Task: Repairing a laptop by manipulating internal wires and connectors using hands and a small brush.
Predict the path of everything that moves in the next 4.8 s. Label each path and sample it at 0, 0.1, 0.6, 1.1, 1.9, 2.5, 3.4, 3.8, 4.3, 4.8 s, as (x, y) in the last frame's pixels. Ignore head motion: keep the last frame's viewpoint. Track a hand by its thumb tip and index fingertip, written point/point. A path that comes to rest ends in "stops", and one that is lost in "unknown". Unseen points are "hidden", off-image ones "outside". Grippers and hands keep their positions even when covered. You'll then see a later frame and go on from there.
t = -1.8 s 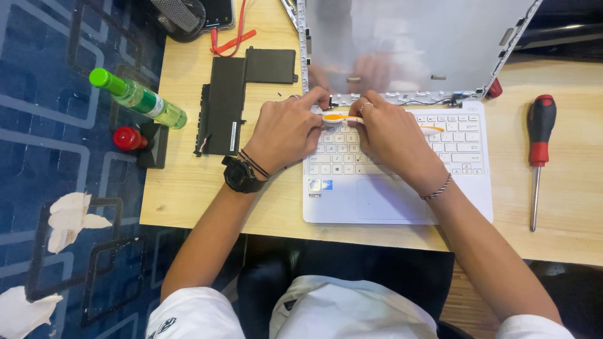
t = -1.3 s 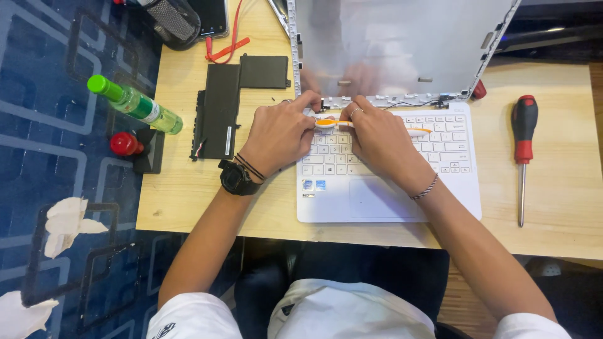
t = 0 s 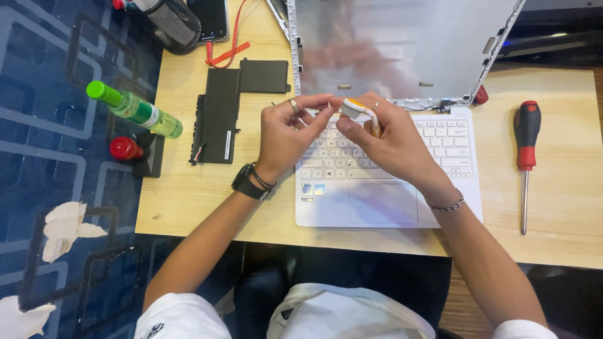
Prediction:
orange and white toothbrush: (373, 121) (392, 119) (398, 119) (408, 139) (399, 147) (400, 155) (392, 159) (408, 164) (394, 151) (400, 166)
left hand: (331, 115)/(331, 99) (332, 118)/(335, 105) (320, 148)/(330, 138) (319, 150)/(328, 142) (319, 151)/(324, 147) (320, 151)/(321, 148) (323, 149)/(323, 147) (323, 151)/(322, 150) (325, 150)/(324, 147) (327, 151)/(327, 146)
right hand: (338, 123)/(334, 110) (345, 117)/(356, 85) (368, 126)/(345, 122) (379, 141)/(353, 135) (370, 142)/(345, 128) (372, 149)/(349, 134) (372, 156)/(346, 129) (391, 165)/(357, 138) (375, 153)/(347, 123) (379, 162)/(350, 140)

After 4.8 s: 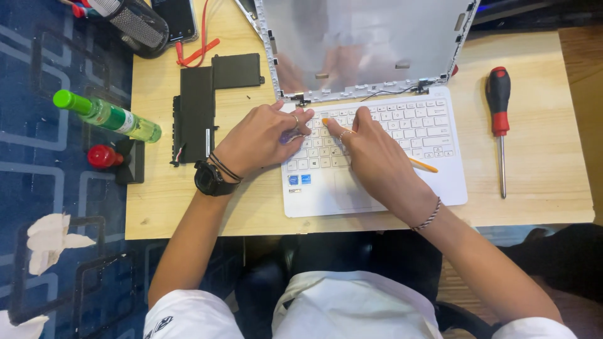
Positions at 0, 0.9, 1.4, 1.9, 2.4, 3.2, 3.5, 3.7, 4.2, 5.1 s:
orange and white toothbrush: (380, 146) (370, 138) (387, 139) (374, 134) (391, 136) (376, 128) (376, 127) (385, 130) (378, 127) (370, 120)
left hand: (306, 138)/(306, 133) (308, 138)/(303, 132) (304, 138)/(305, 133) (303, 137)/(302, 133) (304, 138)/(305, 133) (304, 138)/(304, 132) (303, 139)/(303, 132) (305, 136)/(305, 130) (303, 136)/(305, 130) (314, 118)/(317, 105)
right hand: (358, 144)/(329, 125) (347, 137)/(323, 114) (371, 141)/(333, 124) (360, 140)/(320, 117) (377, 142)/(340, 121) (360, 133)/(324, 113) (356, 131)/(323, 117) (367, 141)/(344, 131) (362, 133)/(326, 114) (367, 114)/(347, 97)

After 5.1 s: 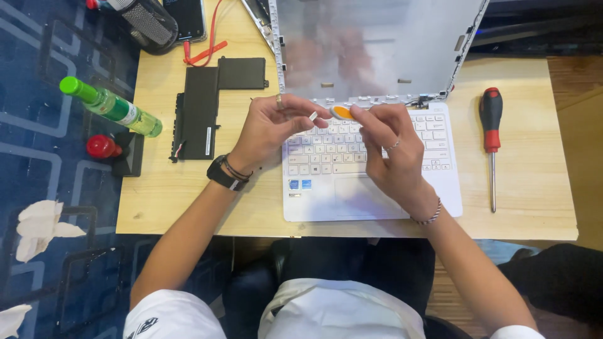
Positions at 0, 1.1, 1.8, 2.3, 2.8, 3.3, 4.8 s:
orange and white toothbrush: (373, 130) (342, 143) (351, 124) (389, 114) (391, 115) (394, 124) (408, 128)
left hand: (319, 124)/(322, 112) (309, 116)/(316, 107) (301, 99)/(308, 103) (298, 90)/(307, 96) (293, 89)/(303, 98) (288, 89)/(296, 97) (318, 118)/(320, 121)
right hand: (370, 124)/(353, 106) (335, 139)/(327, 128) (350, 125)/(347, 112) (388, 116)/(391, 98) (389, 117)/(392, 99) (392, 120)/(393, 105) (407, 123)/(407, 108)

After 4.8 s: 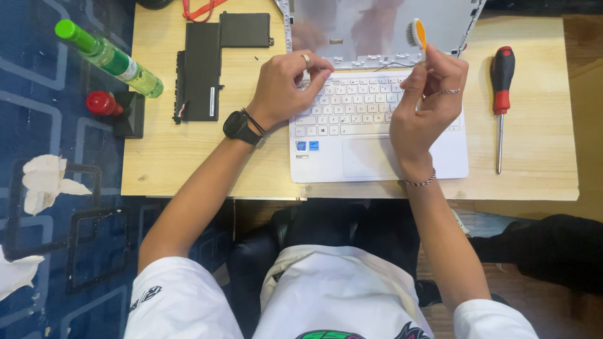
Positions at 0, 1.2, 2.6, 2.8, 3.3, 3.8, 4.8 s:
orange and white toothbrush: (426, 72) (430, 61) (415, 97) (393, 92) (403, 99) (397, 93) (405, 95)
left hand: (327, 72)/(329, 75) (330, 86)/(337, 85) (330, 74)/(324, 75) stops
right hand: (424, 67)/(426, 49) (420, 46)/(413, 32) (390, 97)/(378, 100) (372, 92)/(359, 94) (382, 100)/(372, 104) (378, 98)/(363, 95) (387, 99)/(371, 97)

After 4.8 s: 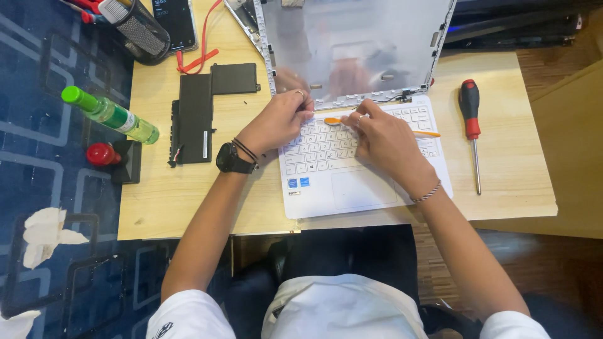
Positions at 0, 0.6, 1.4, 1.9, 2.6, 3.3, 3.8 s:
orange and white toothbrush: (382, 128) (389, 130) (375, 123) (391, 125) (401, 108) (377, 119) (390, 112)
right hand: (366, 132)/(351, 132) (372, 132)/(358, 136) (357, 125)/(344, 129) (371, 126)/(360, 130) (384, 110)/(372, 113) (360, 127)/(346, 128) (372, 120)/(352, 110)

